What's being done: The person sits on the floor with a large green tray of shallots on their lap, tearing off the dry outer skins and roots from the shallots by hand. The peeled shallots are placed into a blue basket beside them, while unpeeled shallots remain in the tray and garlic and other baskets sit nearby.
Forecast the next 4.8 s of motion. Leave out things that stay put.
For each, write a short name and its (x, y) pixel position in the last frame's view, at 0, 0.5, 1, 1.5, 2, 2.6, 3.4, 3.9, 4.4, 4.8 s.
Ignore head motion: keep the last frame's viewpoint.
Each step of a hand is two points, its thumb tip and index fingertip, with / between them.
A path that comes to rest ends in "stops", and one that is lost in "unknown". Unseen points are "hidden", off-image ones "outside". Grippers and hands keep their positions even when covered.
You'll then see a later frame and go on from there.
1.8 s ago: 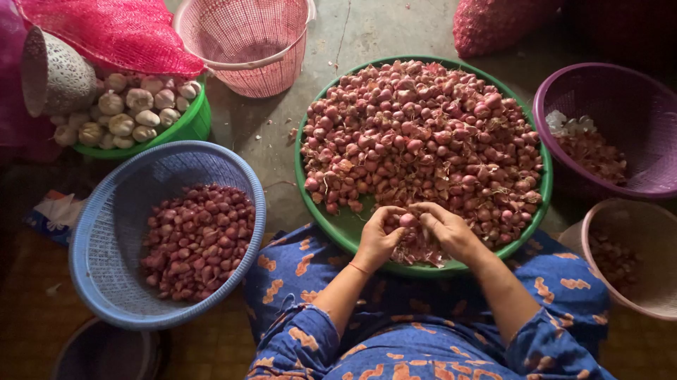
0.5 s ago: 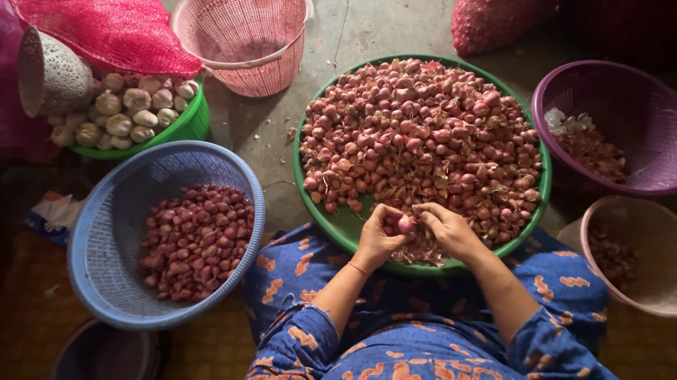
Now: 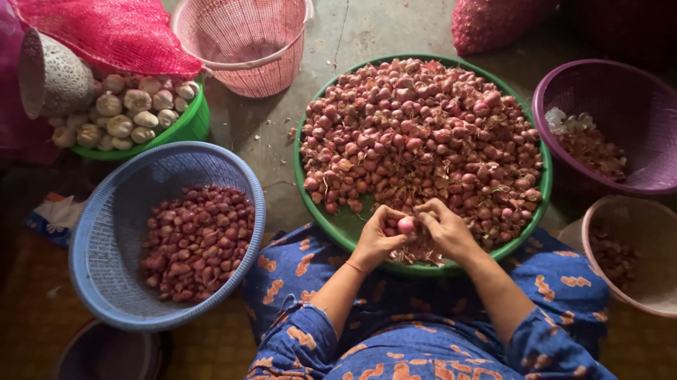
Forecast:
small knife with teal handle: hidden (412, 225) (442, 200) (441, 218) (416, 229) (405, 221) (411, 220) (413, 228) (415, 235) (417, 241)
small reddish shallot: hidden hidden hidden (397, 210) (399, 214) (399, 219) (397, 214) (392, 215) (394, 214) (378, 209)
left hand: (410, 236)/(403, 218) (404, 233)/(395, 219) (331, 211)/(321, 193) (400, 212)/(396, 208) (396, 217)/(396, 210) (397, 220)/(394, 216) (393, 213)/(393, 213) (387, 214)/(387, 211) (388, 213)/(387, 205) (384, 210)/(386, 202)
right hand: (423, 215)/(417, 212) (411, 214)/(405, 212) (428, 203)/(426, 190) (424, 219)/(422, 206) (416, 216)/(405, 205) (407, 226)/(403, 218) (408, 220)/(401, 213) (407, 221)/(398, 215) (405, 219)/(400, 211) (419, 253)/(406, 236)

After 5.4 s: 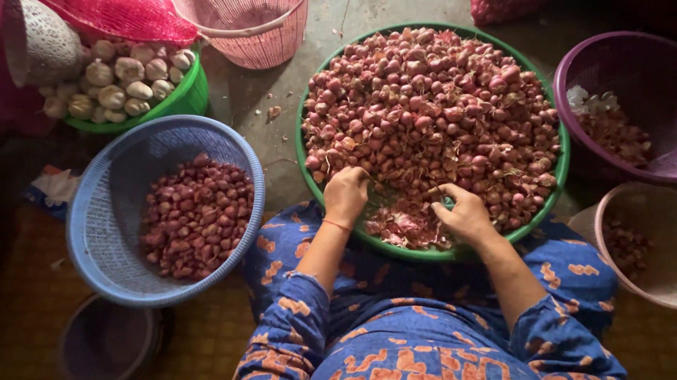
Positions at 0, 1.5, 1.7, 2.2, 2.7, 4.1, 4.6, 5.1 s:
small knife with teal handle: (446, 201) (445, 191) (434, 201) (425, 192) (420, 202) hidden (432, 196) (445, 194)
left hand: (369, 180)/(368, 181) (412, 203)/(412, 197) (412, 198)/(415, 195) (329, 181)/(324, 174) (389, 199)/(388, 194) (405, 202)/(401, 197) (396, 196)/(399, 189) (380, 177)/(381, 176)
right hand: (434, 204)/(436, 191) (427, 189)/(425, 189) (417, 201)/(414, 194) (409, 196)/(405, 180) (405, 203)/(401, 187) (410, 196)/(408, 194) (416, 196)/(417, 190) (429, 193)/(429, 182)

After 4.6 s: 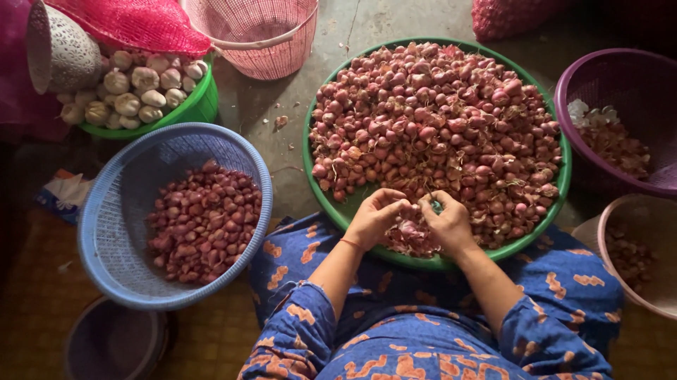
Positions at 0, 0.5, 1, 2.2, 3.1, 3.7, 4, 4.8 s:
small knife with teal handle: (436, 205) (449, 202) (434, 209) hidden (425, 206) (426, 208) (405, 194) (433, 207)
small reddish shallot: (408, 206) (401, 201) (395, 196) (408, 201) hidden hidden hidden hidden
left hand: (401, 204)/(404, 197) (385, 186)/(386, 185) (394, 196)/(390, 196) (400, 202)/(401, 195) (329, 186)/(328, 184) (384, 198)/(382, 197) (340, 190)/(334, 190) (400, 208)/(395, 192)
right hand: (421, 204)/(422, 198) (433, 201)/(433, 191) (417, 211)/(417, 194) (428, 205)/(419, 195) (409, 207)/(411, 194) (410, 211)/(411, 195) (401, 200)/(400, 183) (416, 217)/(419, 183)

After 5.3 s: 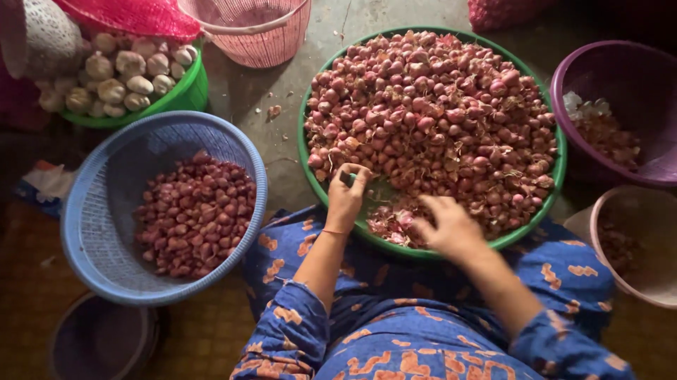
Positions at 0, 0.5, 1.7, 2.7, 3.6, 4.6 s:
small knife with teal handle: (348, 178) (342, 183) (376, 163) hidden (447, 169) (431, 192)
bunch of dry shallot skins: (401, 225) (405, 229) (517, 173) hidden hidden hidden
left hand: (365, 171)/(366, 173) (361, 175)/(361, 178) (385, 159)/(395, 165) (384, 175)/(391, 181) (462, 162)/(473, 169) (404, 190)/(389, 188)
right hand: (415, 219)/(423, 194) (391, 239)/(391, 233) (500, 178)/(500, 166) (385, 229)/(383, 206) (618, 102)/(645, 107) (418, 199)/(417, 181)

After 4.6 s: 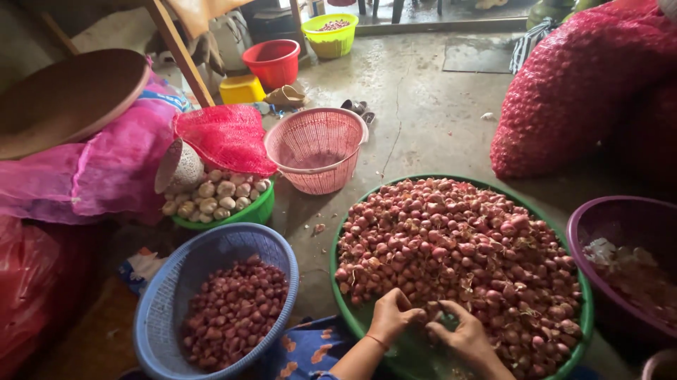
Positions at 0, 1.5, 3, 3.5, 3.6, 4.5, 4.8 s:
small knife with teal handle: (445, 319) (456, 313) (458, 323) (449, 324) (449, 324) (463, 316) (444, 315)
small brown-skinned shallot: (427, 311) (434, 321) (434, 326) (432, 320) (433, 328) (437, 313) (433, 311)
left hand: (420, 313)/(406, 309) (423, 319)/(424, 316) (429, 335)/(427, 327) (423, 324)/(422, 320) (426, 328)/(427, 325) (431, 315)/(434, 314) (425, 311)/(426, 309)
right hand: (432, 324)/(433, 305) (441, 315)/(440, 308) (443, 322)/(445, 308) (435, 328)/(432, 319) (433, 325)/(431, 323) (444, 321)/(439, 315) (449, 315)/(437, 304)

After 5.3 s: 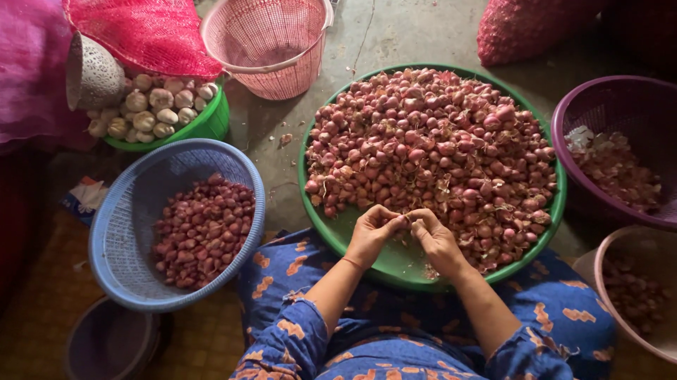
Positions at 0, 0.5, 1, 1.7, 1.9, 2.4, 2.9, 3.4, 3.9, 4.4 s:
small knife with teal handle: (424, 218) (428, 218) (414, 229) (433, 213) (441, 216) (421, 230) hidden hidden hidden hidden
left hand: (399, 220)/(398, 219) (404, 230)/(402, 217) (394, 223)/(393, 214) (286, 203)/(265, 185) (379, 217)/(379, 206) (409, 238)/(407, 217) (409, 236)/(401, 220) (403, 236)/(400, 221) (409, 241)/(404, 228) (406, 236)/(395, 228)
right hand: (414, 225)/(406, 219) (412, 222)/(410, 223) (419, 224)/(405, 216) (420, 216)/(417, 206) (430, 221)/(428, 210) (404, 231)/(403, 223) (420, 232)/(413, 217) (423, 223)/(411, 217) (424, 226)/(415, 221) (416, 243)/(406, 224)

